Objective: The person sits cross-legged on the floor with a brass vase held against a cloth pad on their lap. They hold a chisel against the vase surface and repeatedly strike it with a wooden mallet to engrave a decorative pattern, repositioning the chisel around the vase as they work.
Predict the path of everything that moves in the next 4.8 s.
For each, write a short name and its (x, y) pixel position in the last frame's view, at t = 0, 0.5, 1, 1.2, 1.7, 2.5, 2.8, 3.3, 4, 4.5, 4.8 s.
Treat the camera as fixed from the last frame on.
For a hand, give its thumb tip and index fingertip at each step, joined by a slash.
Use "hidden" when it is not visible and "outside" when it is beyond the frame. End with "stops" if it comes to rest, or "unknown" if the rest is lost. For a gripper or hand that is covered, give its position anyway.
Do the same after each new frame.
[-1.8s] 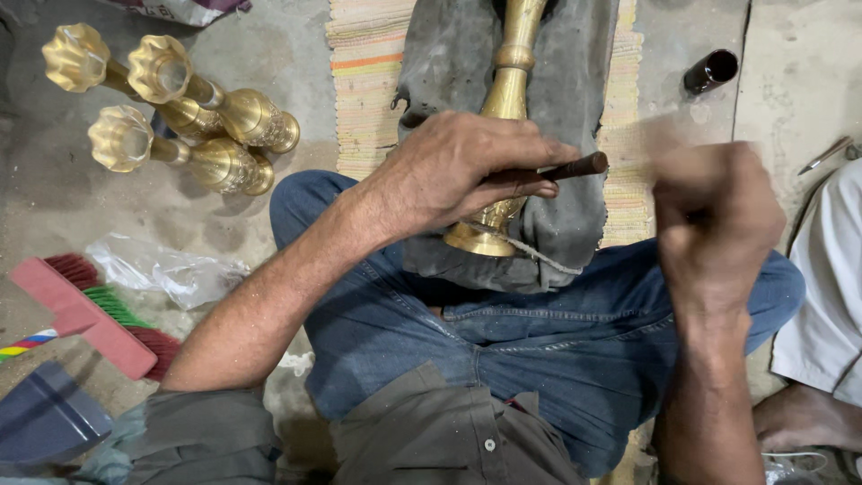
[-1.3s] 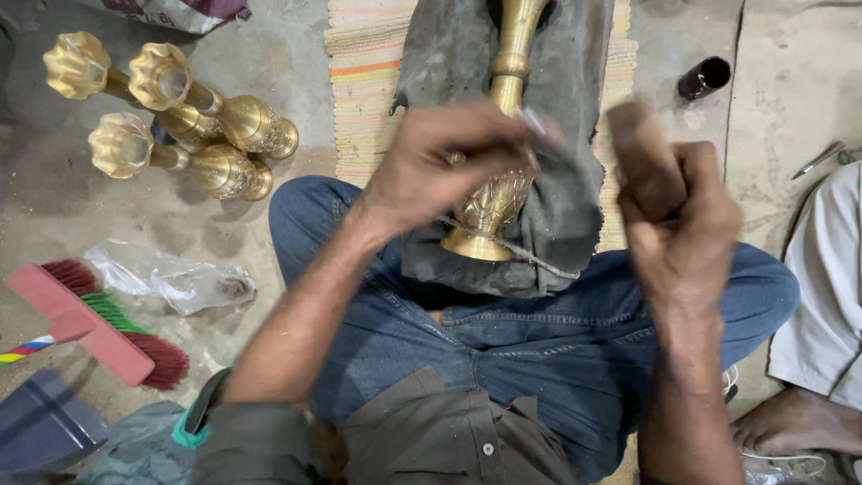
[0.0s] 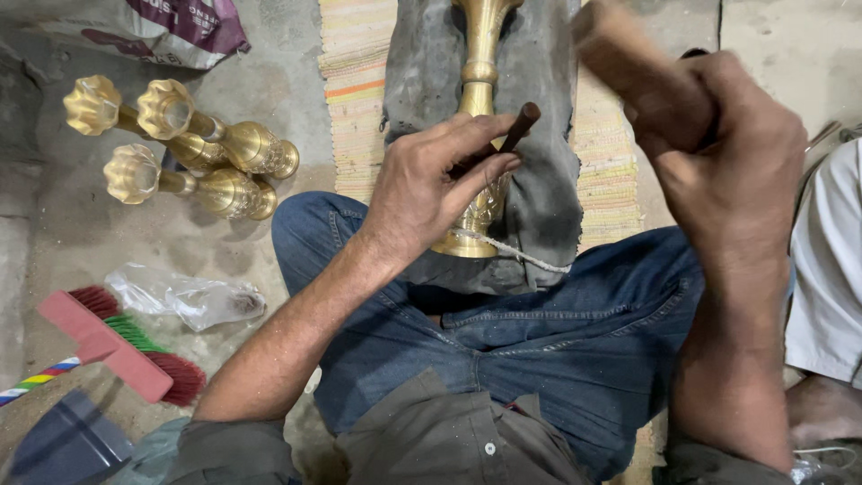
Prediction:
dark metal chisel: (509, 141) (512, 143) (515, 155) (515, 157) (525, 161) (532, 175) (537, 186) (538, 210) (509, 164) (479, 160) (452, 172)
wooden mallet stick: (660, 92) (668, 102) (634, 142) (633, 147) (662, 146) (638, 173) (690, 188) (652, 213) (666, 136) (619, 106) (582, 101)
left hand: (512, 172)/(512, 126) (514, 172)/(513, 128) (524, 180)/(524, 133) (523, 180)/(526, 139) (526, 187)/(532, 146) (534, 203)/(547, 162) (540, 210)/(560, 169) (531, 228)/(556, 199) (505, 194)/(522, 147) (488, 177)/(475, 140) (478, 176)/(459, 159)
right hand: (636, 113)/(674, 84) (626, 141)/(646, 120) (628, 155)/(661, 127) (624, 161)/(653, 126) (620, 157)/(655, 138) (630, 170)/(654, 170) (630, 177)/(649, 191) (621, 183)/(640, 196) (638, 142)/(673, 132) (629, 115)/(656, 89) (597, 101)/(616, 76)

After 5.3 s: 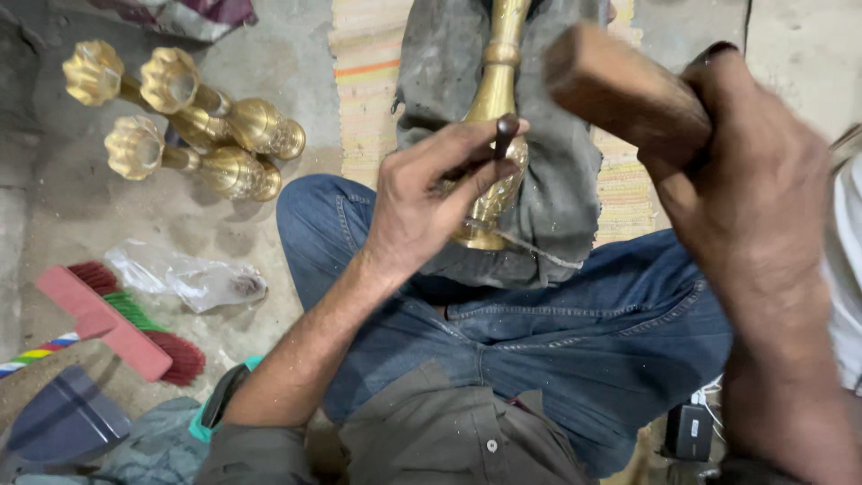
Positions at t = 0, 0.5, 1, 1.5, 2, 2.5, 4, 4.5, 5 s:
wooden mallet stick: (660, 110) (651, 117) (653, 107) (637, 133) (654, 110) (635, 130) (639, 127) (645, 94) (643, 127)
left hand: (498, 173)/(504, 128) (497, 178)/(498, 133) (504, 177)/(503, 129) (504, 176)/(502, 132) (504, 184)/(508, 134) (511, 185)/(514, 137) (515, 183)/(523, 136) (513, 176)/(509, 128) (516, 166)/(519, 121)
right hand: (641, 133)/(683, 95) (654, 138)/(680, 99) (634, 147)/(665, 121) (631, 143)/(666, 116) (617, 145)/(672, 113) (629, 150)/(668, 116) (630, 140)/(657, 118) (638, 129)/(675, 109) (635, 133)/(662, 109)

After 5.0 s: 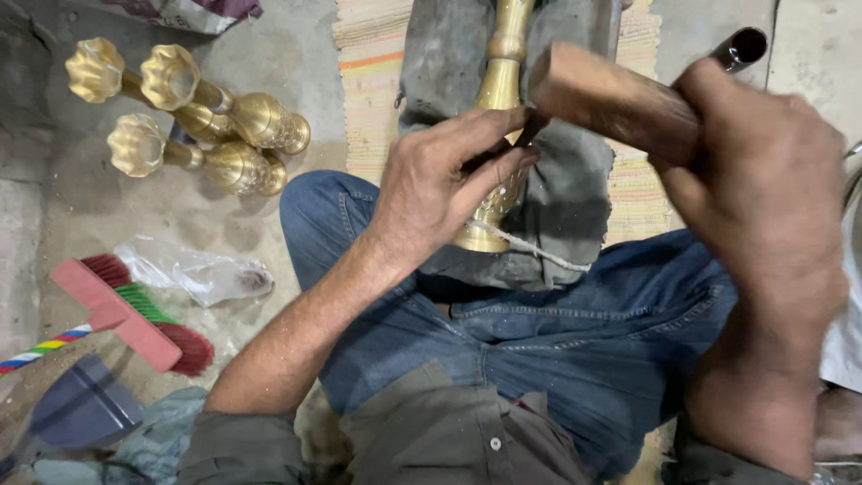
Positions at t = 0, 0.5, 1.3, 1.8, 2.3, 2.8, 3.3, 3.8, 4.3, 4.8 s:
dark metal chisel: (521, 141) (526, 146) (540, 164) (554, 182) (541, 177) (529, 153) (492, 144) (465, 156) (480, 158) (483, 163)
wooden mallet stick: (660, 121) (664, 116) (691, 156) (664, 188) (750, 180) (730, 186) (639, 73) (588, 58) (623, 91) (659, 113)
left hand: (523, 162)/(527, 116) (527, 172)/(534, 125) (539, 189)/(555, 145) (551, 205)/(573, 169) (536, 202)/(554, 164) (541, 178)/(559, 141) (501, 167)/(502, 126) (489, 166)/(466, 165) (502, 174)/(488, 145) (499, 179)/(489, 165)
right hand: (651, 127)/(681, 102) (675, 134)/(695, 105) (651, 157)/(687, 156) (657, 184)/(682, 180) (662, 180)/(687, 190) (668, 188)/(711, 177) (623, 90)/(672, 62) (612, 59)/(623, 25) (650, 86)/(667, 49) (665, 107)/(669, 99)

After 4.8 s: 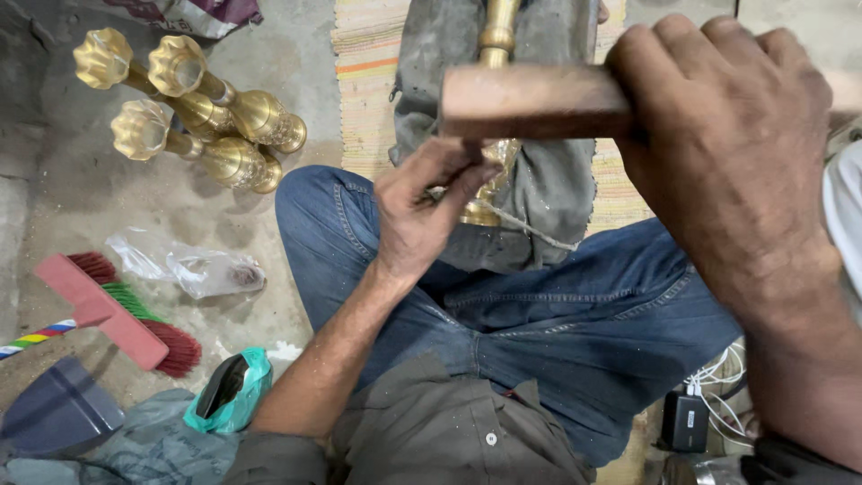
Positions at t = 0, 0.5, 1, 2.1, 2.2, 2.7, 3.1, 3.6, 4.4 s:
dark metal chisel: (474, 155) (483, 158) (473, 170) (436, 195) (429, 209) (425, 217) (425, 218) hidden hidden
wooden mallet stick: (633, 102) (659, 108) (642, 155) (605, 137) (632, 136) (602, 146) (630, 149) (599, 162) (628, 159)
left hand: (489, 170)/(479, 156) (490, 176)/(488, 142) (487, 177)/(486, 138) (463, 184)/(452, 175) (461, 184)/(440, 170) (459, 190)/(438, 164) (461, 196)/(434, 178) (450, 205)/(427, 171) (464, 205)/(437, 174)
right hand: (638, 98)/(641, 88) (627, 135)/(659, 120) (629, 150)/(648, 132) (631, 118)/(646, 126) (625, 116)/(640, 123) (622, 136)/(634, 124) (635, 134)/(646, 135) (614, 140)/(626, 130) (614, 148)/(634, 141)

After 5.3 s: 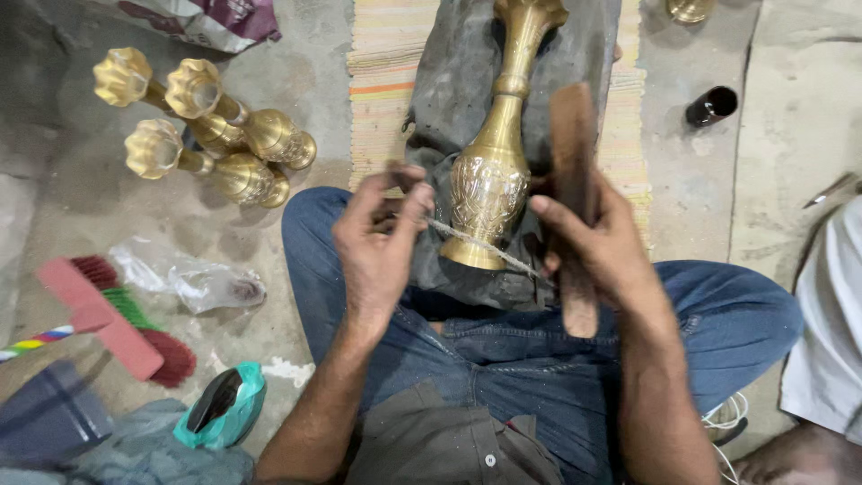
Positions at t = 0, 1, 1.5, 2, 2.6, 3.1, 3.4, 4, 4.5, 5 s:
dark metal chisel: (400, 193) (444, 174) (534, 173) (537, 195) (535, 200) (541, 198) (540, 198) (534, 195) stops
wooden mallet stick: (575, 209) (583, 205) (641, 195) (694, 204) (709, 209) (680, 210) (681, 206) (646, 206) (714, 191) (717, 181)
left hand: (424, 194)/(419, 177) (470, 194)/(464, 163) (528, 207)/(547, 169) (528, 225)/(552, 182) (528, 225)/(554, 186) (533, 220)/(557, 184) (532, 225)/(555, 185) (523, 222)/(544, 185) (523, 220)/(549, 184) (520, 221)/(541, 183)
right hand: (540, 207)/(550, 183) (542, 198)/(572, 179) (625, 215)/(653, 173) (643, 217)/(683, 208) (647, 204)/(688, 192) (648, 203)/(689, 209) (644, 208)/(676, 206) (645, 211)/(675, 203) (666, 196)/(710, 197) (642, 196)/(675, 198)

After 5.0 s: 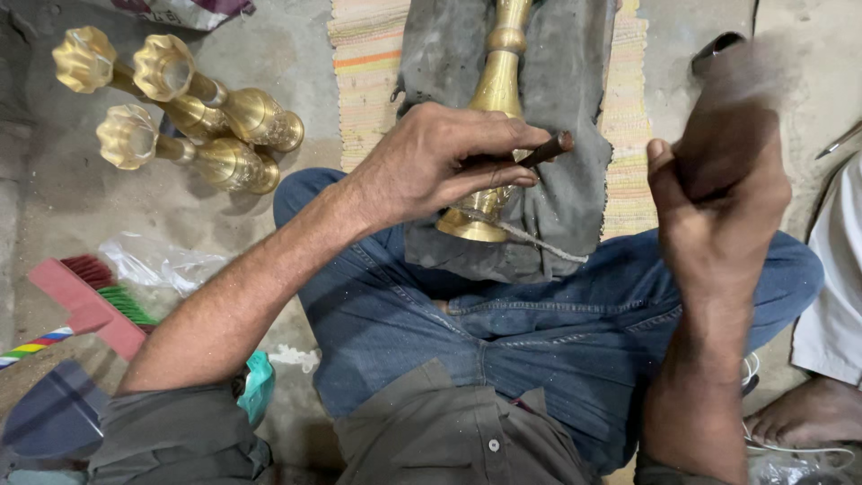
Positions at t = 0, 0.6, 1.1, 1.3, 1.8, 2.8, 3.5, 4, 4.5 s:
wooden mallet stick: (727, 132) (722, 139) (686, 134) (669, 142) (688, 133) (736, 114) (693, 131) (712, 119) (646, 149)
right hand: (647, 155)/(683, 154) (661, 147)/(708, 151) (643, 145)/(689, 127) (642, 155)/(679, 148) (651, 140)/(700, 136) (661, 144)/(705, 124) (641, 160)/(674, 137) (669, 154)/(686, 134) (645, 154)/(674, 135)

